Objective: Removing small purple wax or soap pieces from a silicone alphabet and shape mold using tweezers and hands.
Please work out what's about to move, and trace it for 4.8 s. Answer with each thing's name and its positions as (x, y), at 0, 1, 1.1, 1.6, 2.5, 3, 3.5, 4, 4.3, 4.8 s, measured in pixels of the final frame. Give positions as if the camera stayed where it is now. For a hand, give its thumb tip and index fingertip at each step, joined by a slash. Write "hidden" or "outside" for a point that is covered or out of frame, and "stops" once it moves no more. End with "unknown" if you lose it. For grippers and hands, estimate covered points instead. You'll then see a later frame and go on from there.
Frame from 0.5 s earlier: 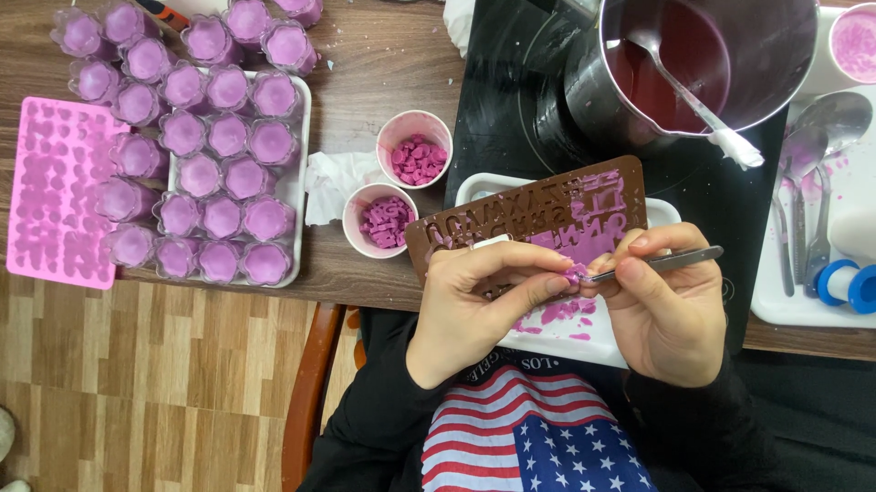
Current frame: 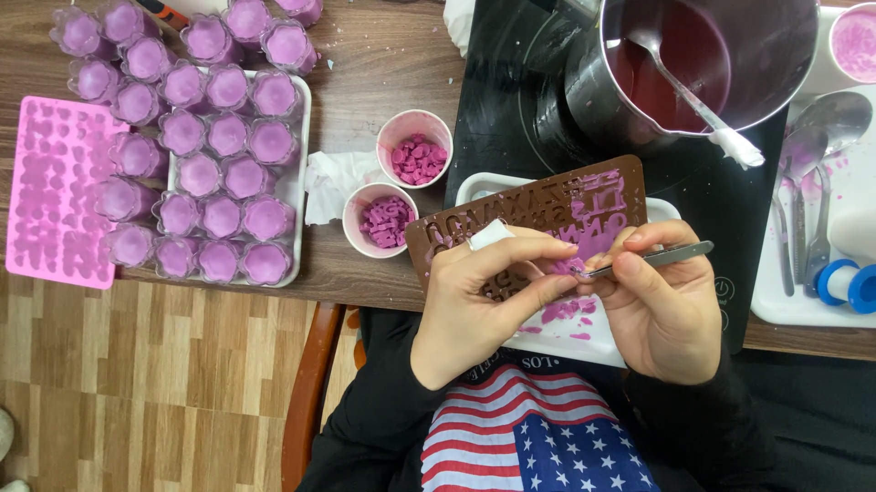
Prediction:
metal tweezers: (649, 260) (649, 267) (651, 270) (663, 286) (649, 267) (654, 277) (679, 326) (656, 268) (641, 261) (645, 268)
small purple wax piece: (575, 269) (565, 284) (565, 284) (562, 288) (562, 283) (565, 292) (567, 301) (559, 287) stops
left hand: (567, 284)/(569, 247) (576, 305)/(573, 262) (575, 307)/(574, 264) (570, 314)/(573, 272) (570, 307)/(570, 263) (573, 319)/(574, 277) (568, 325)/(570, 289) (570, 315)/(562, 271) stops
right hand: (632, 261)/(634, 251) (625, 269)/(630, 258) (624, 272)/(633, 261) (621, 283)/(637, 278) (629, 268)/(632, 257) (625, 279)/(632, 270) (612, 309)/(637, 294) (623, 271)/(633, 258) (619, 268)/(621, 254) (617, 271)/(623, 261)

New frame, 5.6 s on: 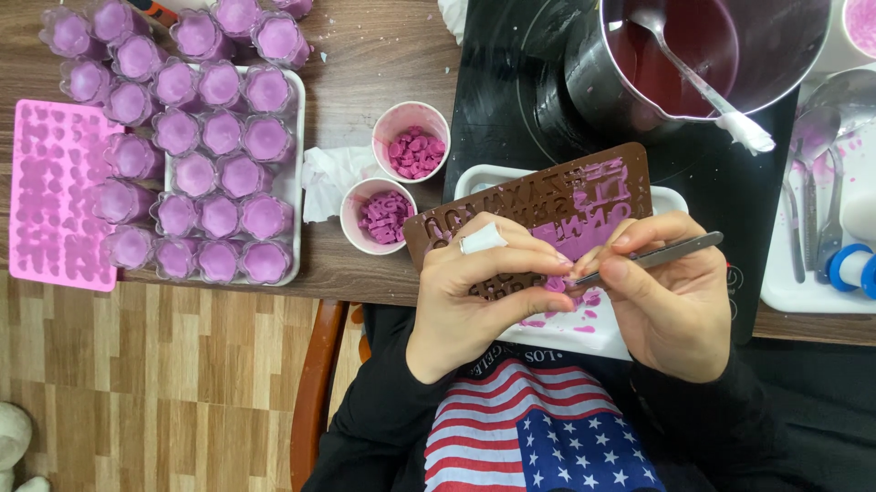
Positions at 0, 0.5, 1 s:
metal tweezers: (647, 260) (682, 253) (661, 255)
small purple wax piece: (557, 283) (558, 259) (563, 269)
left hand: (569, 307)/(562, 265) (548, 274)/(550, 251) (552, 278)/(552, 256)
right hand: (618, 265)/(626, 252) (645, 247)/(658, 240) (623, 259)/(635, 243)

